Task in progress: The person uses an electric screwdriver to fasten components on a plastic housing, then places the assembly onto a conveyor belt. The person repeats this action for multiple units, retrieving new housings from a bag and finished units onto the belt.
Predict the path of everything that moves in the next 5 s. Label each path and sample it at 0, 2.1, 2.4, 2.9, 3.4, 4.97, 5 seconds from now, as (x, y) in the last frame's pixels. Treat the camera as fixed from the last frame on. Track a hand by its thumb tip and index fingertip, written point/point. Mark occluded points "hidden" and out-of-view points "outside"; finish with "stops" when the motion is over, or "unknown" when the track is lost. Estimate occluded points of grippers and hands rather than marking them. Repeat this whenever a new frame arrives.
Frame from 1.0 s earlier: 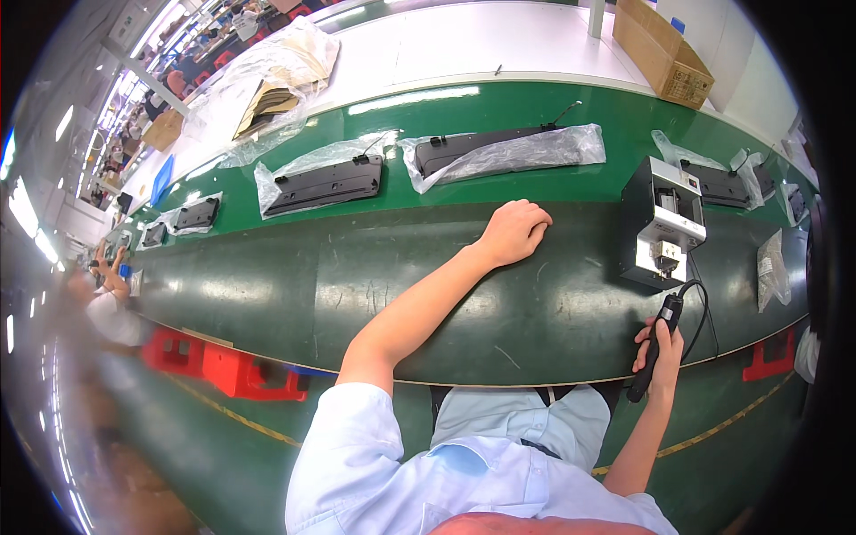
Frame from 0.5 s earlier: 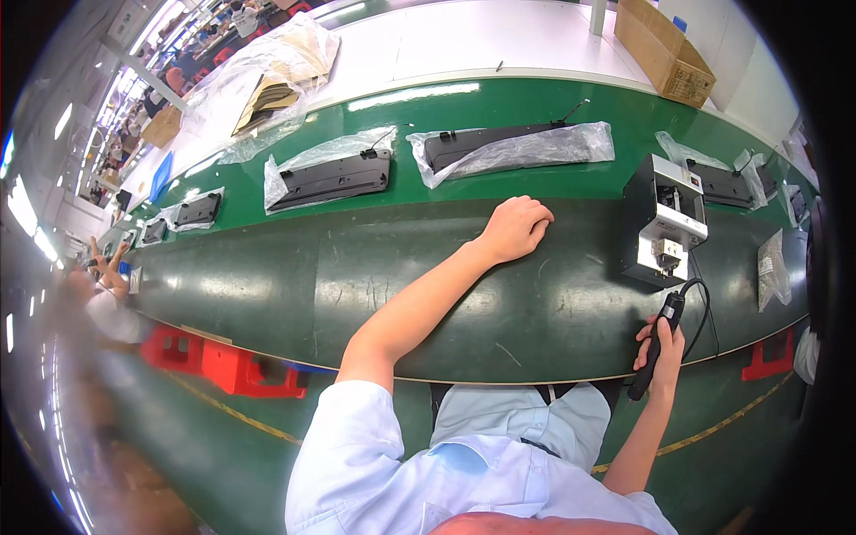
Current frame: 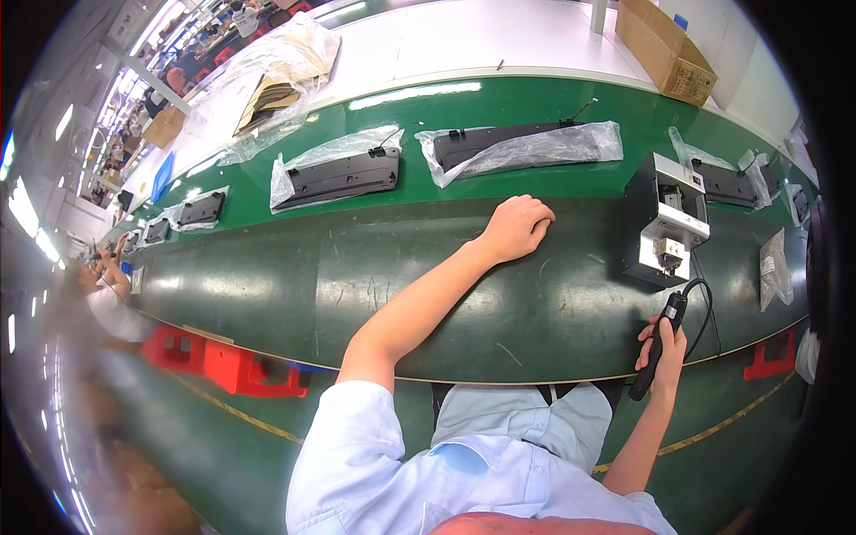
right hand: (667, 317)/(654, 320) (666, 318)/(653, 321) (670, 321)/(658, 325) (655, 321)/(643, 322) (655, 321)/(643, 321) (652, 321)/(640, 331) (656, 322)/(645, 333)

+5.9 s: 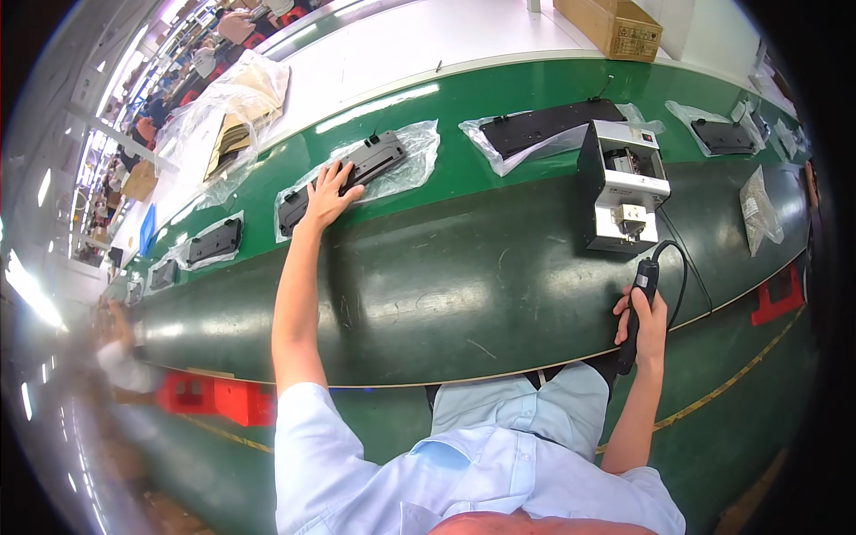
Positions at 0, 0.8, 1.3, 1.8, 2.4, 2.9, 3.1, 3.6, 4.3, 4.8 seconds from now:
black electric screwdriver: (637, 314) (641, 315) (730, 276) (686, 223) (642, 238) (683, 244) (677, 287) (662, 281) (714, 253) (694, 246)
black keyboard housing with plastic wrap: (344, 179) (471, 263) (559, 301) (564, 298) stops
left hand: (365, 191)/(351, 162) (448, 310)/(468, 252) (586, 341)/(602, 288) (576, 337)/(582, 282) stops
right hand: (638, 288)/(627, 291) (646, 291)/(632, 292) (730, 259)/(733, 239) (717, 239)/(672, 194) (670, 243)/(623, 221) (713, 267)/(667, 219) (707, 309)/(664, 261) (693, 290)/(644, 261) (740, 262)/(701, 224) (723, 248)/(683, 225)

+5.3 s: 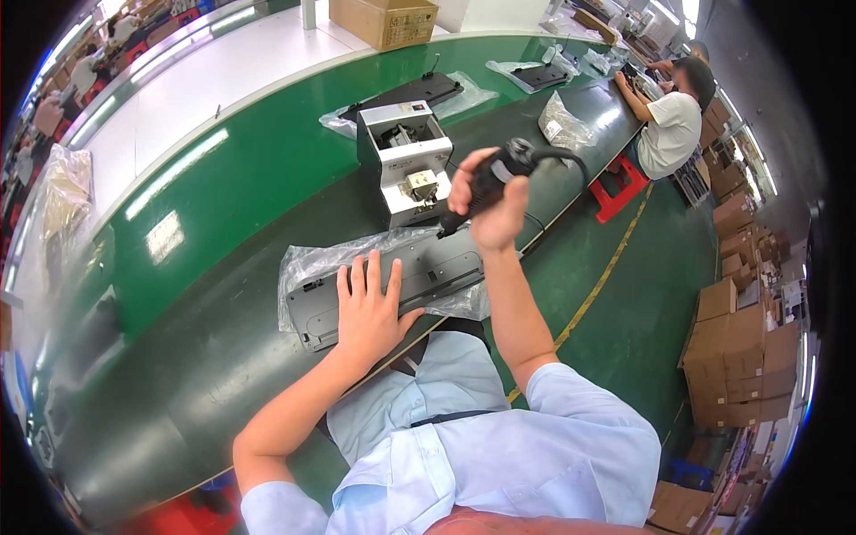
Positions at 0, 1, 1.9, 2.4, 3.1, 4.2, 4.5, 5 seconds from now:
black electric screwdriver: (487, 185) (525, 220) (424, 198) (417, 203) (432, 241) (477, 193) (461, 160) (363, 227)
black keyboard housing with plastic wrap: (388, 286) (390, 282) (416, 272) (415, 270) (417, 274) (421, 272) (427, 267) (430, 269)
left hand: (417, 311)/(397, 262) (415, 310)/(396, 261) (384, 324)/(369, 281) (387, 324)/(370, 282) (381, 324)/(357, 284) (385, 325)/(361, 284) (386, 328)/(364, 292) (388, 329)/(368, 293)
right hand: (529, 181)/(469, 166) (560, 219)/(508, 206) (456, 193)/(400, 188) (453, 199)/(400, 194) (471, 250)/(409, 231) (512, 206)/(450, 173) (494, 161)/(443, 143) (389, 230)/(341, 221)

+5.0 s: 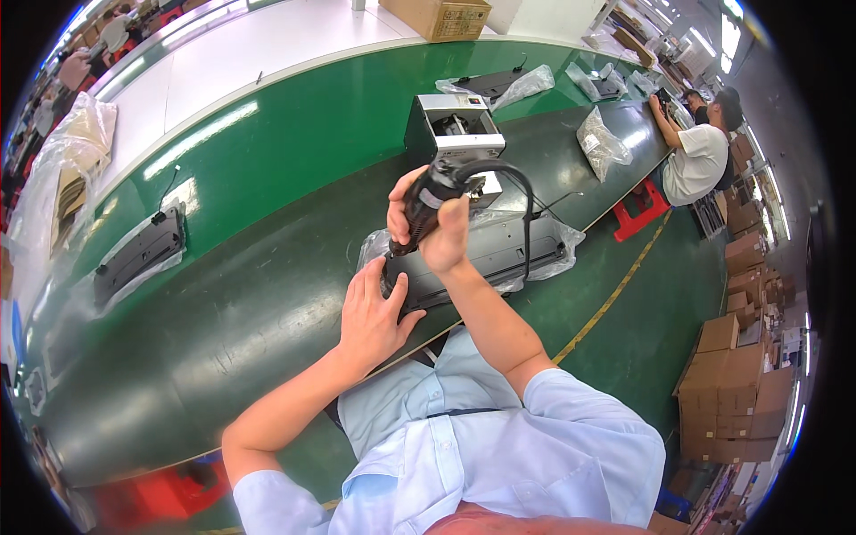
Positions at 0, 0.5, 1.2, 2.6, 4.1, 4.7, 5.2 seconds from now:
black electric screwdriver: (425, 205) (446, 201) (505, 232) (559, 260) (484, 282) (481, 284) hidden
black keyboard housing with plastic wrap: (468, 259) (467, 261) (456, 267) (452, 272) (284, 145) stops
left hand: (418, 314)/(403, 276) (418, 313)/(401, 277) (417, 315)/(400, 270) (470, 305)/(469, 244) (372, 262)/(376, 253) (366, 266)/(372, 260) (357, 268)/(363, 264)
right hand: (458, 209)/(398, 196) (490, 209)/(421, 193) (559, 242)/(482, 214) (551, 233)/(544, 237) (476, 254)/(468, 264) (471, 255)/(463, 266) unknown

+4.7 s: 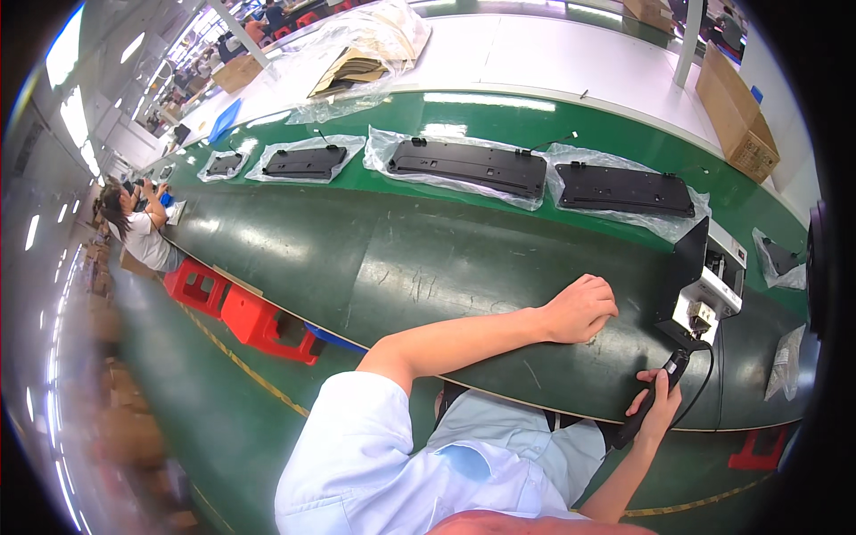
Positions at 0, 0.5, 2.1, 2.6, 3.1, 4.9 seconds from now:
black electric screwdriver: (653, 397) hidden (630, 395) (624, 395) (617, 395) (594, 400)
black keyboard housing with plastic wrap: (304, 162) (304, 162) (304, 162) (304, 162) (304, 162) (386, 249)

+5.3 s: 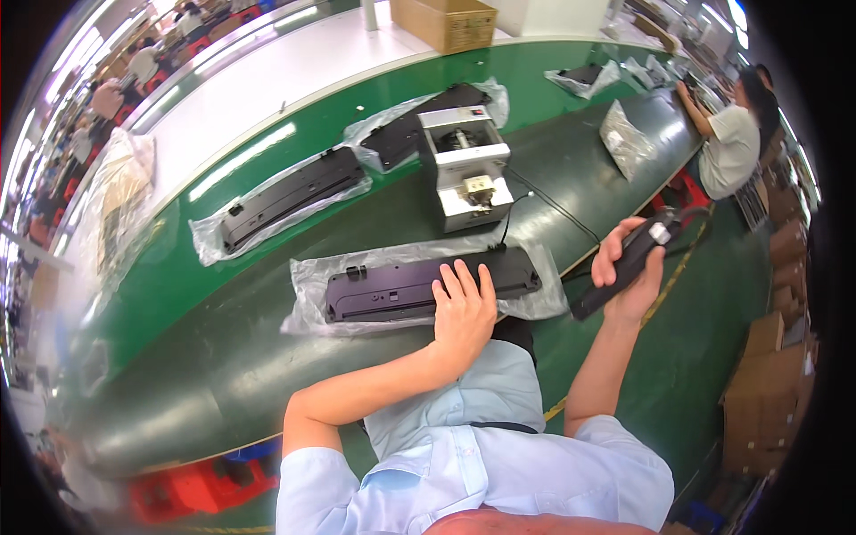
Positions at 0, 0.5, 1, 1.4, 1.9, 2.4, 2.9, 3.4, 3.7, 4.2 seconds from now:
black electric screwdriver: (626, 263) (539, 168) (503, 200) (506, 199) (534, 238) (502, 261) (499, 201) (536, 214) (519, 218) (473, 200)
black keyboard housing with plastic wrap: (431, 285) (449, 281) (441, 287) (438, 288) (428, 298) (413, 310) (407, 310) (405, 315) (400, 317) (391, 321)
left hand: (474, 302)/(475, 269) (464, 321)/(457, 268) (467, 321)/(457, 270) (466, 323)/(455, 273) (455, 331)/(446, 279) (444, 337)/(435, 285) (438, 339)/(427, 288) (429, 345)/(419, 295) stops
right hand: (662, 254)/(627, 223) (561, 185)/(511, 152) (530, 198)/(486, 188) (531, 204)/(490, 187) (563, 248)/(512, 218) (528, 267)/(482, 251) (524, 208)/(481, 181) (562, 209)/(522, 195) (541, 208)/(505, 201) (504, 207)/(456, 182)

